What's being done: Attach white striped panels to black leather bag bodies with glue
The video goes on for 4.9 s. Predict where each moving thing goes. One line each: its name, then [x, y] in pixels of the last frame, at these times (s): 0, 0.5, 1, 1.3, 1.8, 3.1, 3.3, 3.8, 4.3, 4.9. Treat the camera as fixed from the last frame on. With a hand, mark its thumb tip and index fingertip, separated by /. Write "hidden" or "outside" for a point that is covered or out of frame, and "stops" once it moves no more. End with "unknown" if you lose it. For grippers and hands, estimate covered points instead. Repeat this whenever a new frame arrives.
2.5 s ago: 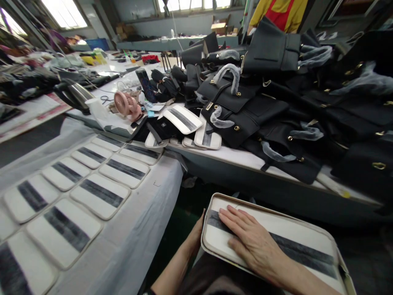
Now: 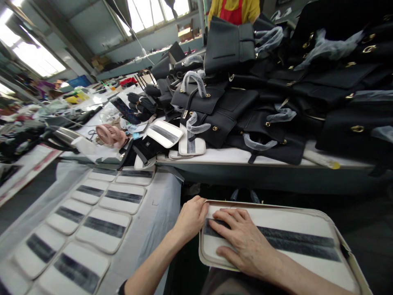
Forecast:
white panel with dark stripe: [273, 241] [273, 241] [273, 242] [273, 241] [274, 242] [270, 239] [269, 239] [269, 246] [258, 241] [267, 239]
black leather bag body: [269, 265] [269, 267] [269, 270] [269, 269] [271, 269] [266, 263] [267, 264] [267, 273] [263, 269] [272, 260]
left hand: [207, 203]/[208, 212] [207, 202]/[208, 212] [202, 217]/[208, 209] [205, 228]/[202, 230] [203, 226]/[200, 239] [206, 219]/[200, 228] [206, 218]/[199, 229] [203, 230]/[198, 234] [212, 228]/[220, 220] [294, 262]/[307, 257]
right hand: [219, 251]/[209, 225] [219, 250]/[209, 225] [220, 251]/[208, 225] [220, 250]/[208, 226] [220, 250]/[209, 226] [218, 244]/[209, 219] [220, 245]/[210, 215] [221, 248]/[209, 218] [231, 236]/[224, 209] [380, 200]/[356, 202]

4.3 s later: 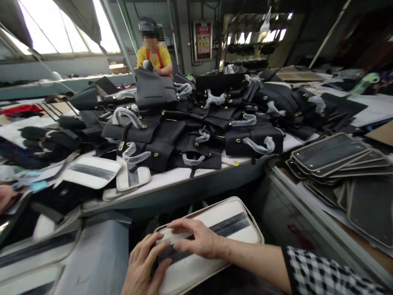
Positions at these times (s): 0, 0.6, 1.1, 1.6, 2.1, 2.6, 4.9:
white panel with dark stripe: [200, 242] [206, 236] [204, 233] [203, 235] [200, 235] [199, 234] [206, 234]
black leather bag body: [206, 265] [211, 251] [210, 246] [209, 250] [205, 249] [204, 249] [197, 213]
left hand: [162, 257]/[167, 243] [224, 242]/[229, 233] [243, 235]/[244, 223] [245, 235]/[245, 223] [244, 233]/[245, 222] [242, 234]/[244, 220] [214, 216]/[217, 217]
right hand: [173, 250]/[168, 228] [248, 177]/[243, 183] unknown

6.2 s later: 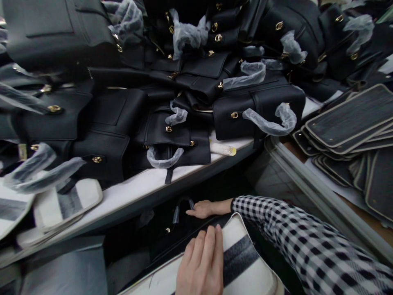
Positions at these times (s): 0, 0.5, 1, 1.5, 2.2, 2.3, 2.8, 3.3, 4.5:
white panel with dark stripe: [215, 269] outside outside outside outside outside outside outside outside
black leather bag body: [177, 241] [175, 248] [177, 256] [171, 261] [156, 271] [155, 269] [145, 283] [133, 294] outside
left hand: [207, 255]/[219, 231] [214, 254]/[220, 229] [170, 274]/[169, 251] [166, 275]/[165, 266] outside/[149, 273] outside/[145, 273] outside/[143, 284] outside/[133, 280] outside/[151, 280]
right hand: [187, 216]/[195, 214] [173, 219]/[189, 220] [170, 236]/[183, 236] [163, 243]/[187, 235] [148, 254]/[172, 247] [148, 251]/[173, 244] [130, 266]/[159, 258] [126, 275]/[150, 263] outside/[128, 293]

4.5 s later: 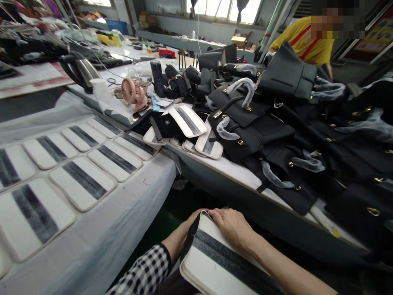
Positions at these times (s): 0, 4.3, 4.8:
white panel with dark stripe: [227, 259] [254, 276] [250, 270]
black leather bag body: [192, 234] [261, 248] [255, 240]
left hand: [210, 217]/[214, 226] outside outside

